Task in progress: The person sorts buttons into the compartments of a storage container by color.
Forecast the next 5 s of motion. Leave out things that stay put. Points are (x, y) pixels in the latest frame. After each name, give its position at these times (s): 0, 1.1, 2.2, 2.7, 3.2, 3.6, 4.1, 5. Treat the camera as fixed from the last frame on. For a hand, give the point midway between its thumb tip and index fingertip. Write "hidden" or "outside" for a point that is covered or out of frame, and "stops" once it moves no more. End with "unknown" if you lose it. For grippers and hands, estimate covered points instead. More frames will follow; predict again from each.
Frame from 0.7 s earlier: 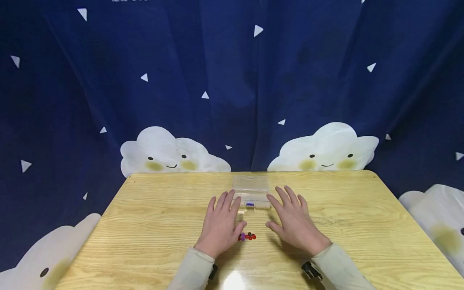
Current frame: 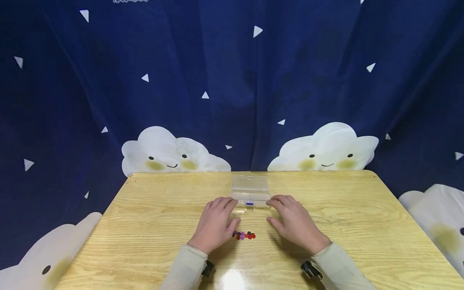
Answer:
left hand: (240, 209) (232, 205) (232, 197) (232, 194) (234, 190) (236, 190) (239, 192) (238, 199)
right hand: (269, 209) (268, 212) (261, 213) (258, 213) (257, 212) stops

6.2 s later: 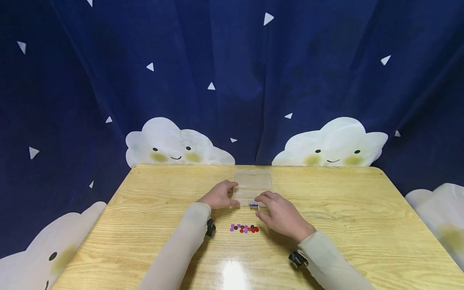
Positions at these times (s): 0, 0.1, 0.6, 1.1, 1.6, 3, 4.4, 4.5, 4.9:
right hand: (257, 206) (257, 206) (258, 206) (260, 209) (259, 216) (257, 229) stops

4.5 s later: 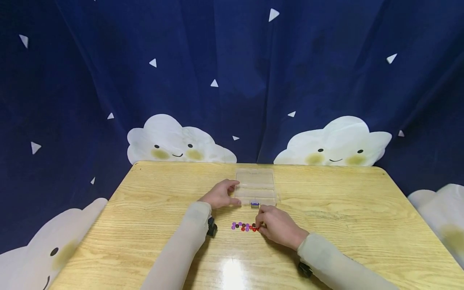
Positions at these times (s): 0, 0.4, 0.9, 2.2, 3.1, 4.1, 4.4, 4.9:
red button: (257, 229) (258, 229) (258, 229) (262, 227) (268, 205) (258, 191) (255, 193) (249, 190)
right hand: (260, 229) (260, 229) (261, 229) (264, 225) (272, 206) (262, 191) (258, 192) (252, 190)

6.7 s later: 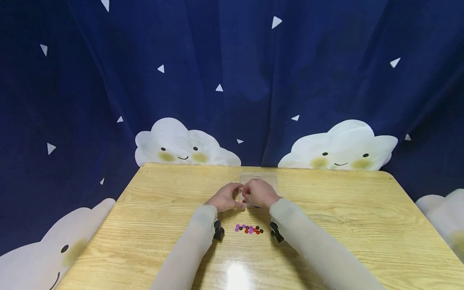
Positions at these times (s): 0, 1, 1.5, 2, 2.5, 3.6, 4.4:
right hand: (248, 197) (255, 198) (254, 207) (251, 219) (244, 225) (238, 228) (239, 229)

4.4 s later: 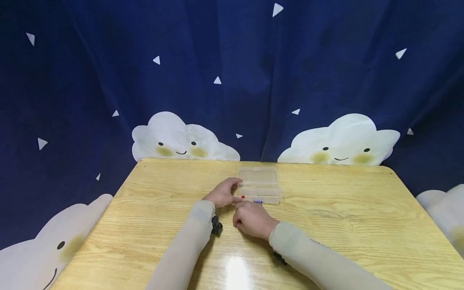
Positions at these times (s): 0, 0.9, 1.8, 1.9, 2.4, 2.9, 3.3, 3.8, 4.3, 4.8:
purple button: hidden hidden (257, 211) (257, 210) (263, 204) (270, 195) (274, 192) (273, 190) (274, 185) (272, 185)
right hand: (238, 226) (242, 221) (259, 210) (260, 210) (266, 205) (273, 195) (277, 192) (276, 188) (276, 184) (274, 185)

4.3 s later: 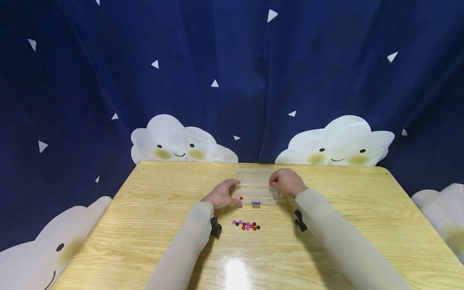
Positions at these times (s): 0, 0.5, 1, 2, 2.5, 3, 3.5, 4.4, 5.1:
right hand: (273, 185) (272, 186) (271, 187) (271, 188) (265, 189) (256, 202) (256, 217) (262, 224) (261, 225)

